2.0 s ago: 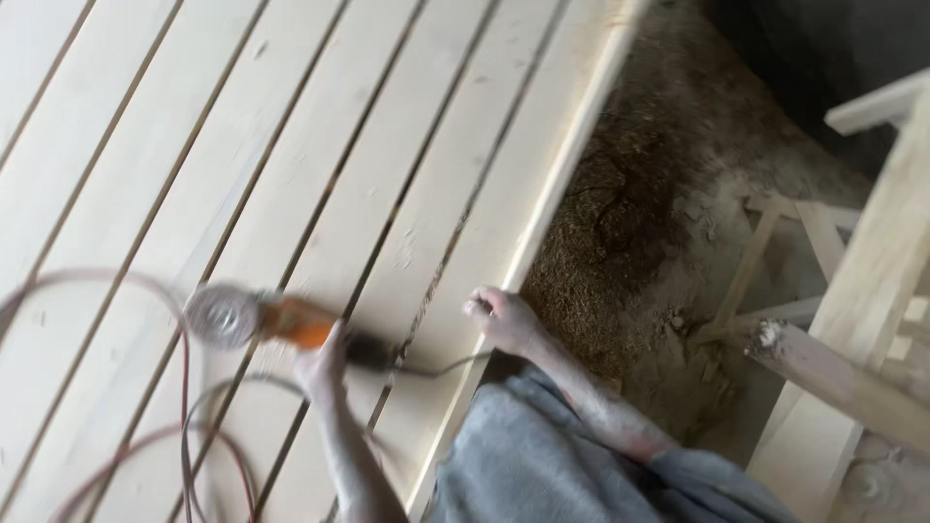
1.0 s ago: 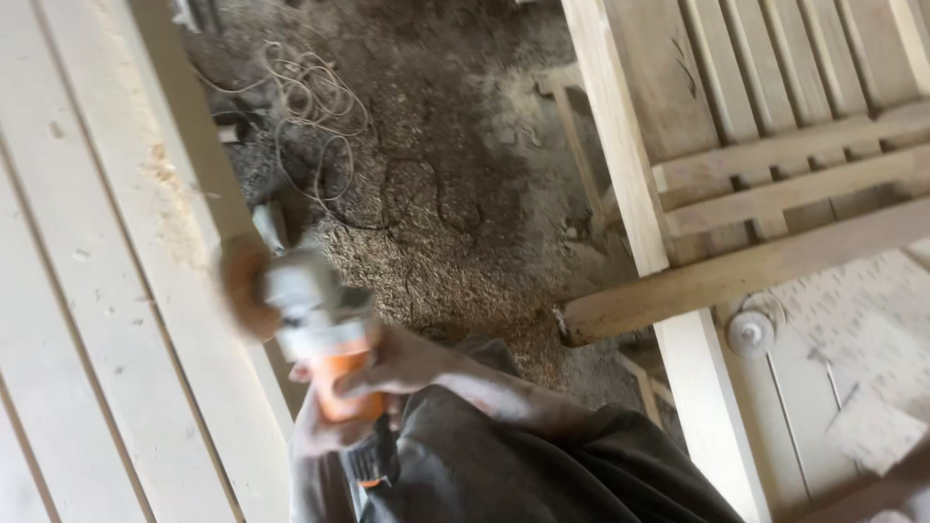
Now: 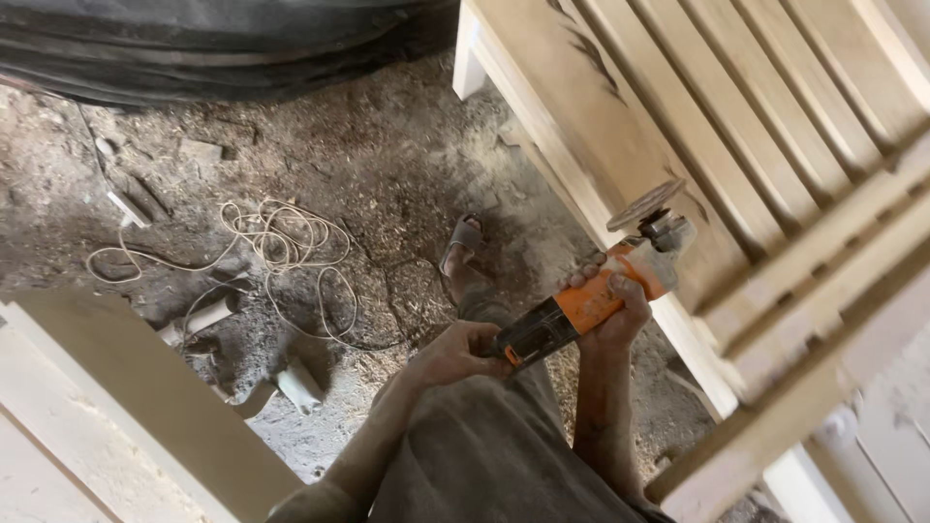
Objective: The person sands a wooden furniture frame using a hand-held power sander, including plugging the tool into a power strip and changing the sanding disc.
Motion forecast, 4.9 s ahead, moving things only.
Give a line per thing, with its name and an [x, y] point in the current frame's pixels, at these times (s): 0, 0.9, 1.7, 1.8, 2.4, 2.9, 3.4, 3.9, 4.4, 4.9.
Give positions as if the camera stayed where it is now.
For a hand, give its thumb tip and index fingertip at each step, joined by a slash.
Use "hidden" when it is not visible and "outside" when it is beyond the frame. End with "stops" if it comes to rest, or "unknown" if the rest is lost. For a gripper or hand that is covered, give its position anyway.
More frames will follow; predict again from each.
orange and black power sander: [593, 295] [631, 80] [629, 30] [623, 25] outside [203, 75] [178, 130] [191, 136] stops
beige extension cord with plug: [283, 244] [283, 244] [283, 244] [283, 244] [283, 244] [283, 244] [283, 244] [279, 226] [265, 223] [271, 221]
left hand: [506, 364]/[515, 341] [525, 125]/[537, 129] [510, 76]/[518, 97] [511, 85]/[516, 104] [385, 145]/[376, 158] [199, 208]/[208, 221] [155, 209]/[129, 237] [140, 232]/[137, 240] [136, 211]/[137, 211] [152, 212]/[148, 218]
right hand: [617, 276]/[606, 249] [649, 53]/[641, 48] [654, 39]/[648, 34] [654, 27]/[638, 29] outside [191, 63]/[193, 71] [167, 126]/[172, 133] [181, 134]/[182, 140] [173, 131]/[171, 136] [180, 129]/[178, 135]

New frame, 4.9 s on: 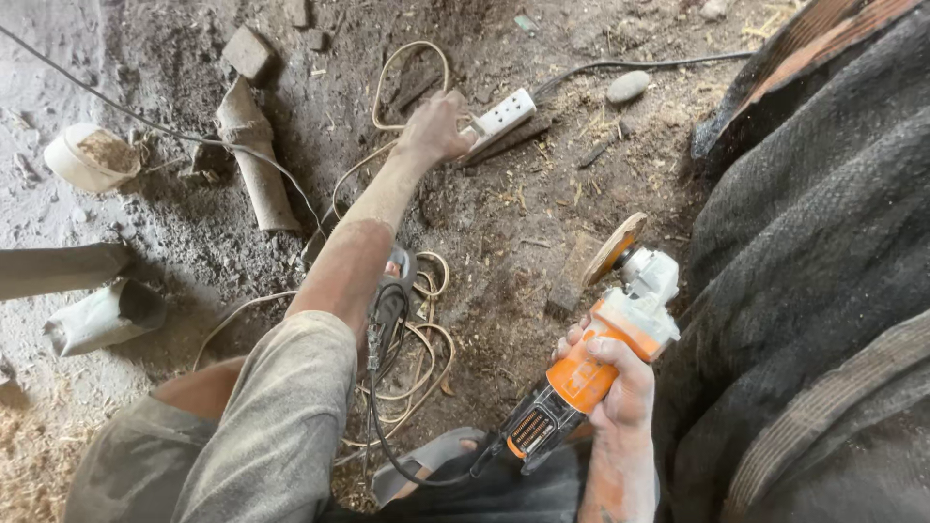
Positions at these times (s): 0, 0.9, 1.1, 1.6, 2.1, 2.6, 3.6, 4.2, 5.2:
orange and black power sander: [589, 368] [594, 371] [592, 371] [603, 373] [606, 344] [537, 251] [519, 255] [517, 269] [560, 298]
white power strip: [496, 122] [497, 139] [497, 139] [509, 136] [517, 127] [494, 135] [494, 135] [495, 136] [522, 158]
left hand: [468, 128]/[460, 114] [472, 122]/[456, 118] [490, 111]/[474, 104] [515, 120]/[501, 115] [536, 149]/[518, 142] [524, 312]/[508, 292] [513, 308]/[490, 274] [492, 162]/[456, 131] [507, 205]/[466, 176]
right hand: [598, 345]/[592, 314] [599, 352]/[593, 320] [593, 352]/[588, 319] [609, 355]/[604, 320] [611, 331]/[609, 297] [510, 255]/[523, 251] [496, 269]/[523, 283] [499, 287]/[530, 300] [519, 182]/[491, 166]

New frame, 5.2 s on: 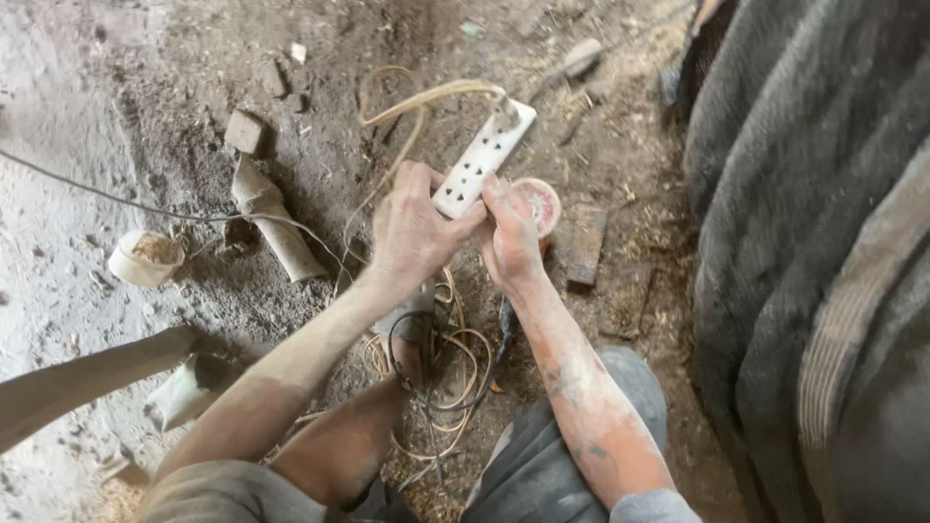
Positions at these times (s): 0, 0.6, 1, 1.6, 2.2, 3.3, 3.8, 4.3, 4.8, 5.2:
white power strip: [484, 158] [513, 167] [514, 144] [524, 158] [491, 123] [525, 136] [520, 142] [512, 148] [511, 150] [505, 138]
beige extension cord with plug: [450, 349] [464, 356] [458, 368] [451, 369] [452, 351] [455, 353] [454, 357] [451, 354] [453, 355] [451, 362]
left hand: [484, 204]/[442, 188] [477, 82]/[529, 133] [459, 58]/[532, 125] [476, 63]/[542, 144] [449, 74]/[501, 95] [508, 137]/[519, 148] [534, 162]/[505, 144] [522, 168]/[499, 158] [514, 167]/[499, 167] [509, 160]/[491, 162]
right hand: [494, 180]/[465, 173] [513, 196]/[487, 186] [483, 219]/[498, 175] [529, 186]/[547, 212] [585, 158]/[576, 154] [559, 163]/[547, 176] [557, 166]/[567, 153] [559, 171]/[566, 160] [559, 182]/[565, 174] [567, 173]/[566, 182]

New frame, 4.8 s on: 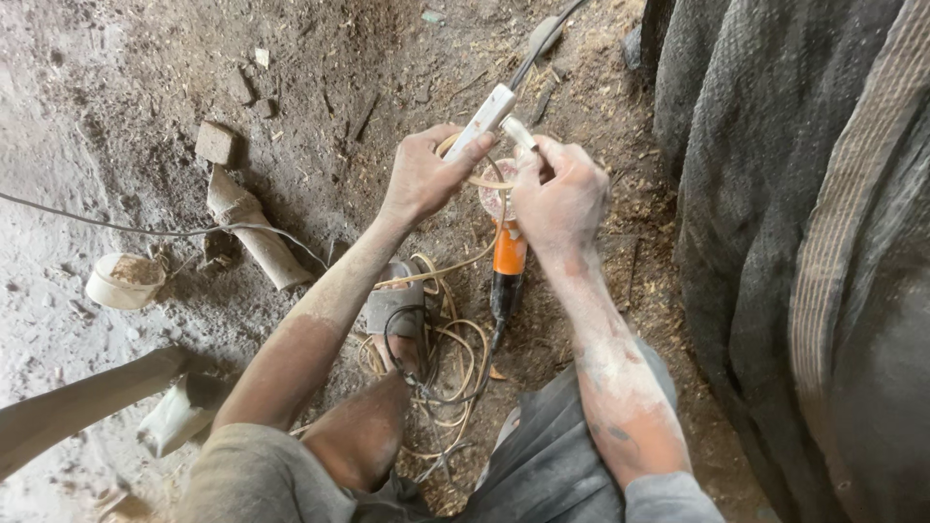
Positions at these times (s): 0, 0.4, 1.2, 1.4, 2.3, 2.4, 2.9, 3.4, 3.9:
white power strip: [480, 125] [473, 114] [505, 112] [487, 114] [470, 101] [487, 110] [496, 125] [492, 115] [497, 127]
left hand: [485, 142]/[472, 147] [479, 136]/[463, 143] [484, 156]/[490, 121] [469, 152]/[478, 128] [500, 169]/[493, 112] [509, 175]/[504, 110] [513, 175]/[495, 141] [479, 129]/[462, 119] [474, 132]/[475, 139]
right hand: [532, 152]/[537, 144] [539, 142]/[539, 153] [505, 193]/[492, 199] [502, 195]/[491, 208] [522, 145]/[538, 110] [507, 155]/[521, 129] [563, 116]/[570, 130] [518, 159]/[523, 162] [511, 165]/[519, 171]

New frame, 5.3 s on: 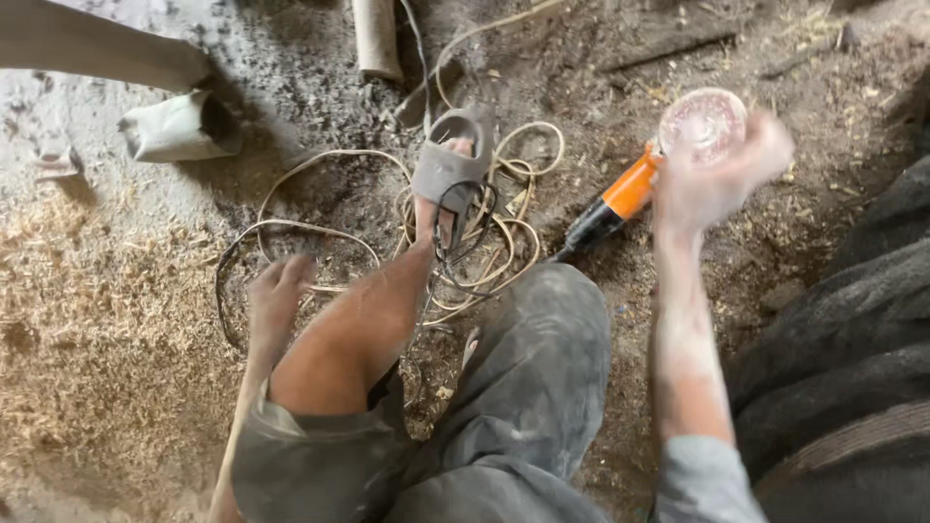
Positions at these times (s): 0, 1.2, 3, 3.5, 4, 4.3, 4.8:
orange and black power sander: [636, 183] [737, 248] [565, 197] [526, 219] [469, 166] [377, 191] outside
beige extension cord with plug: [480, 232] [450, 228] [716, 170] [710, 151] [706, 135] [683, 128] [307, 335]
left hand: [299, 259]/[305, 259] [412, 244]/[407, 226] [106, 269]/[128, 273] unknown
right hand: [702, 126]/[754, 110] [742, 276]/[704, 215] [531, 276]/[512, 225] [484, 287]/[480, 224] [438, 238]/[430, 188] [369, 270]/[347, 223] outside

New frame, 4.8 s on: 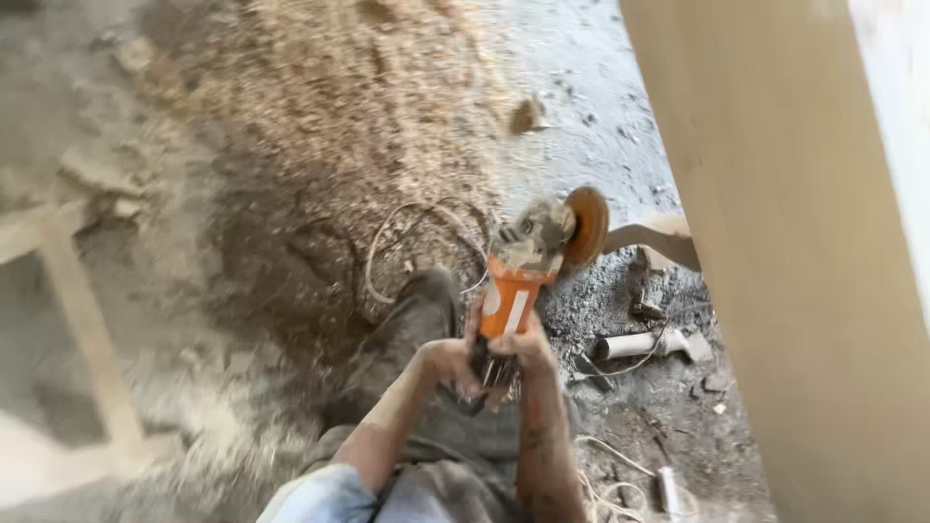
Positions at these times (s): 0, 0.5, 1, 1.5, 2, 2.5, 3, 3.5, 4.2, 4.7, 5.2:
orange and black power sander: [511, 298] [542, 274] outside outside outside outside outside outside outside outside outside
left hand: [486, 396]/[502, 388] [517, 462]/[479, 389] outside outside outside outside outside outside outside outside outside
right hand: [494, 346]/[481, 299] [501, 286]/[503, 197] unknown

